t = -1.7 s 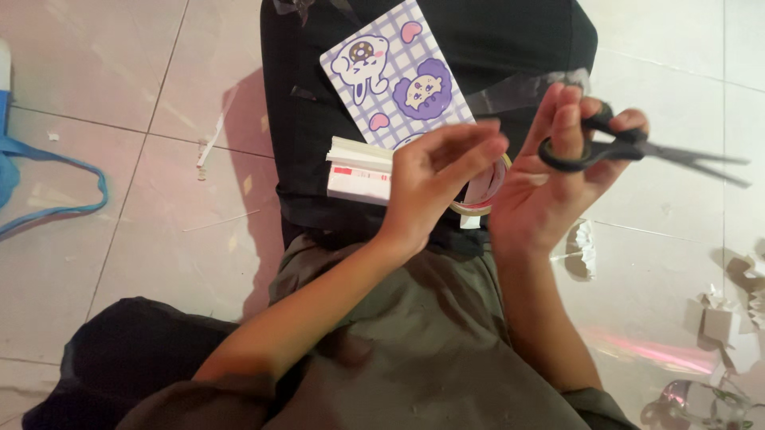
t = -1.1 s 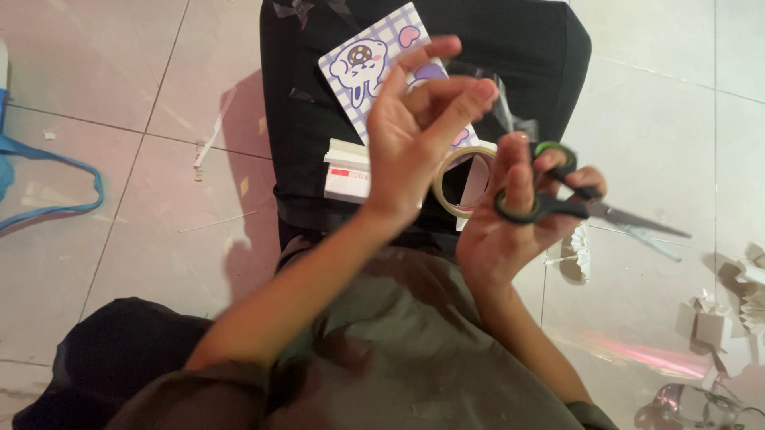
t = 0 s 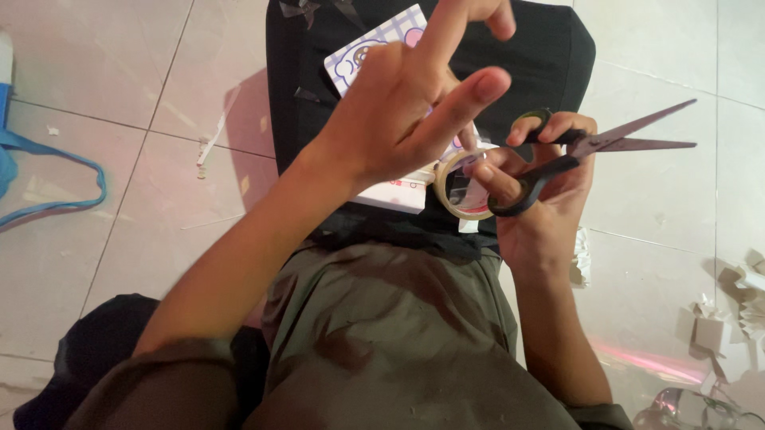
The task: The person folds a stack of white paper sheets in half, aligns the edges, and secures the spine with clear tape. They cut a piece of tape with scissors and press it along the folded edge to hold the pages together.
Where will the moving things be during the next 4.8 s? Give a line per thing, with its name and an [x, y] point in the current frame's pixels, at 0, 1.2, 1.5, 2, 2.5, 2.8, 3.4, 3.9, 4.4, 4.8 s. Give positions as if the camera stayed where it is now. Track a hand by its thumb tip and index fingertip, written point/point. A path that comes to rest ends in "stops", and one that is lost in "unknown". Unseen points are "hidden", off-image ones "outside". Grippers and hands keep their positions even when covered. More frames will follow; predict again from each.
black-handled scissors: [581, 149] [621, 140] [620, 144] [483, 191] [482, 190] [486, 196] [489, 184] [488, 183] [485, 185] [482, 184]
strip of clear tape: [473, 149] [473, 106] [466, 106] [489, 116] [491, 116] [491, 94] [494, 91] [501, 80] stops
left hand: [485, 88]/[482, 26] [462, 115]/[466, 105] [447, 93]/[452, 86] [470, 104]/[469, 99] [474, 111]/[476, 99] [475, 122]/[472, 89] [472, 154]/[478, 73] [479, 153]/[487, 70] stops
right hand: [486, 168]/[550, 130] [611, 173]/[567, 136] [605, 180]/[559, 138] [472, 268]/[445, 203] [473, 263]/[450, 209] [476, 266]/[454, 217] [475, 263]/[455, 211] [472, 257]/[456, 209] [466, 257]/[455, 213] [461, 256]/[452, 214]

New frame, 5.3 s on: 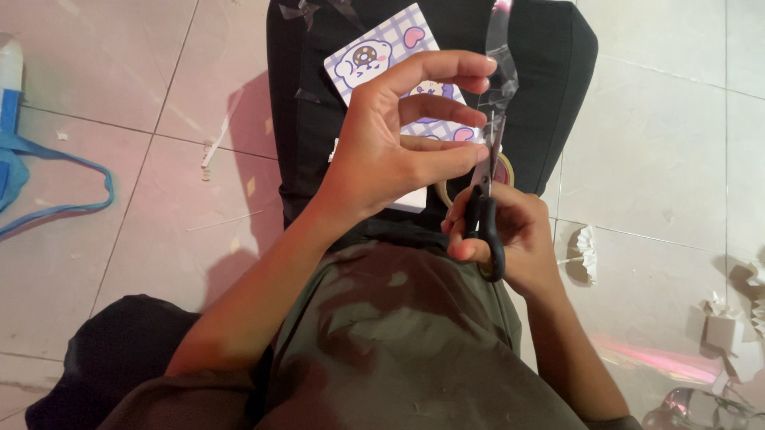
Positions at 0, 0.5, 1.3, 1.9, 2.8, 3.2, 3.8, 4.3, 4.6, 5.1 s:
strip of clear tape: [501, 81] [504, 86] [505, 82] [504, 86] [496, 102] [504, 116] [502, 110] [505, 109] [501, 109] [499, 107]
left hand: [473, 154]/[486, 71] [477, 154]/[490, 71] [476, 159]/[492, 72] [472, 160]/[490, 74] [464, 175]/[480, 97] [469, 182]/[488, 110] [470, 177]/[492, 104] stops
right hand: [458, 254]/[455, 216] [451, 251]/[455, 219] [479, 267]/[456, 220] [486, 268]/[465, 229] [490, 276]/[443, 214] [483, 255]/[451, 195] [470, 244]/[453, 194] [485, 256]/[453, 201] [474, 249]/[453, 210] [482, 259]/[455, 209]

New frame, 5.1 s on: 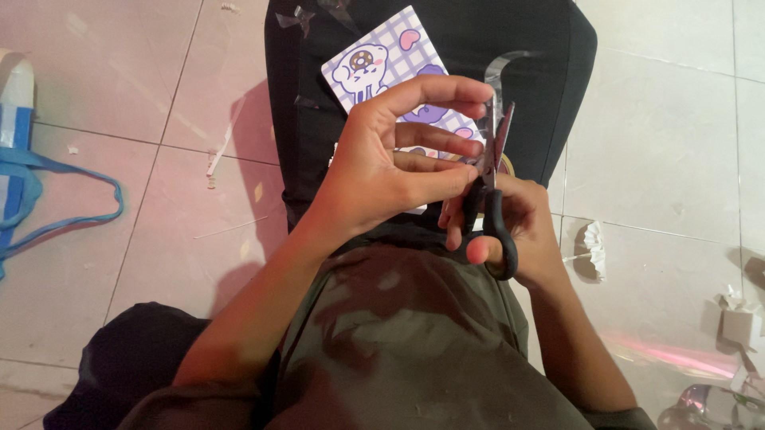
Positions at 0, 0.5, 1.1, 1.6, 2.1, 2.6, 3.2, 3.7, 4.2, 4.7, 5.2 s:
black-handled scissors: [490, 180] [491, 181] [489, 176] [492, 179] [489, 182] [504, 202] [599, 91] [509, 102] [483, 96] stops
strip of clear tape: [494, 102] [496, 99] [493, 98] [484, 95] [483, 94] [477, 120] [463, 135] [443, 143] [440, 143] [443, 136] [460, 131]
left hand: [468, 174]/[482, 97] [467, 174]/[485, 100] [466, 176]/[481, 97] [452, 180]/[473, 101] [458, 176]/[471, 97] [439, 191]/[466, 121] [437, 197]/[450, 141] [396, 117]/[437, 128] [373, 104]/[431, 128] [371, 104]/[434, 131] [388, 178]/[390, 143]
right hand: [480, 258]/[454, 206] [483, 257]/[452, 199] [464, 251]/[461, 212] [497, 263]/[466, 218] [495, 256]/[463, 227] [540, 276]/[478, 239] [564, 113]/[545, 112] [511, 106]/[521, 68] [445, 162]/[440, 95] [469, 105]/[466, 113] [482, 119]/[485, 103]

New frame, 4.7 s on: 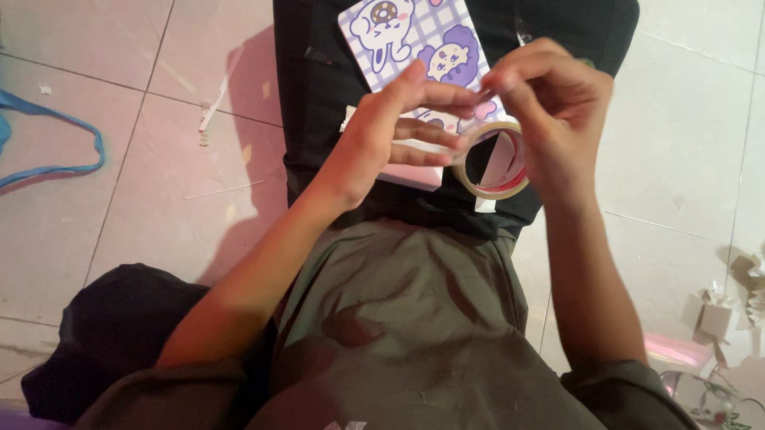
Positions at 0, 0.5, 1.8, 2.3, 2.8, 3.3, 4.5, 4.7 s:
strip of clear tape: [475, 107] [491, 104] [490, 139] [480, 144] [483, 126] [543, 95] [606, 105] hidden
accordion-folded white paper: [409, 143] [406, 137] [428, 73] [459, 120] [474, 113] [469, 107] [505, 102] [510, 115]
left hand: [402, 63]/[464, 102] [402, 151]/[407, 113] [431, 90]/[447, 81] [454, 126]/[450, 104] [473, 117]/[478, 104] [474, 114]/[475, 90] [482, 86]/[505, 52] [482, 98]/[507, 69]
right hand: [507, 75]/[502, 84] [518, 92]/[524, 74] [535, 126]/[539, 114] [496, 132]/[506, 120] [502, 123]/[507, 103] [560, 126]/[582, 107] [556, 131]/[630, 84] [544, 115]/[698, 81]

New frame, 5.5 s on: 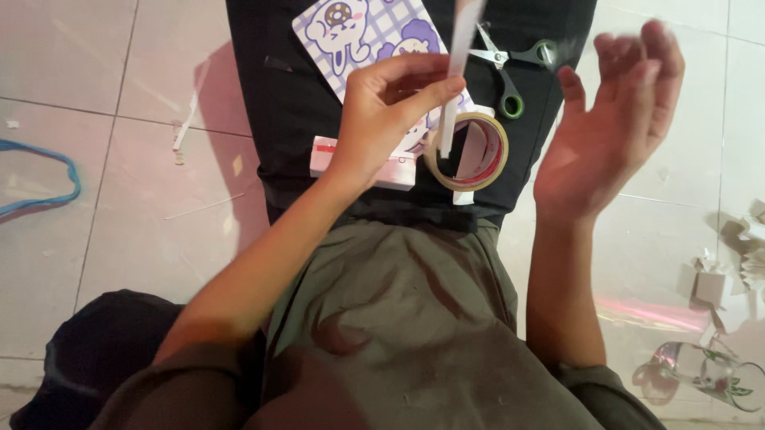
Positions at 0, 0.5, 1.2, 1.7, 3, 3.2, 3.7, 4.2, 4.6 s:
strip of clear tape: hidden hidden [463, 116] [454, 103] [448, 120] [446, 119] [375, 137] [365, 141] [359, 147]
accordion-folded white paper: [457, 74] [457, 97] [456, 99] [451, 99] [447, 105] [450, 105] [375, 142] [367, 147] [390, 160]
left hand: [460, 86]/[457, 63] [451, 100]/[437, 91] [453, 101]/[427, 110] [445, 96]/[425, 102] [438, 124]/[422, 79] [444, 128]/[422, 80] [375, 157]/[362, 136] [366, 160]/[364, 152] [386, 164]/[387, 153]
right hand: [611, 69]/[652, 40] [486, 104]/[500, 80] [469, 111]/[477, 85] [460, 103]/[471, 83] [469, 78]/[460, 79] [458, 67]/[452, 76] [388, 126]/[379, 121] [382, 137]/[367, 130] [397, 99]/[387, 123]

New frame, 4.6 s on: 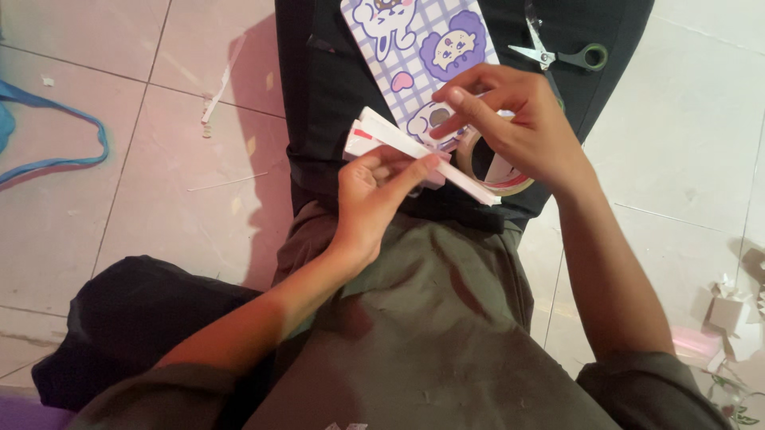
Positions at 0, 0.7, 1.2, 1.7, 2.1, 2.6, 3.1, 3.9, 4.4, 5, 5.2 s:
strip of clear tape: [401, 143] [388, 154] [392, 175] [422, 194] [419, 190] [414, 191] [412, 198] [466, 144] [435, 172] [478, 87] outside
accordion-folded white paper: [430, 159] [379, 104] [404, 124] [443, 148] [438, 154] [431, 157] [422, 172] [481, 115] [449, 144] [521, 20] outside
small white box with red print: [397, 155] [403, 156] [414, 169] [414, 169] [414, 169] [414, 169] [414, 169] [414, 169] [436, 167] [414, 5] outside
left hand: [427, 162]/[428, 151] [374, 127]/[375, 116] [403, 151]/[398, 130] [432, 178]/[433, 159] [430, 172]/[432, 157] [426, 171]/[426, 158] [424, 176]/[425, 163] [374, 157]/[370, 167] [426, 168]/[407, 161] [410, 49]/[394, 42] outside
right hand: [451, 97]/[435, 121] [414, 183]/[413, 132] [468, 204]/[465, 106] [467, 160]/[457, 133] [462, 165]/[453, 149] [450, 177]/[440, 161] [433, 202]/[429, 173] [478, 132]/[476, 127] [459, 148]/[459, 152] [536, 31]/[511, 35] outside

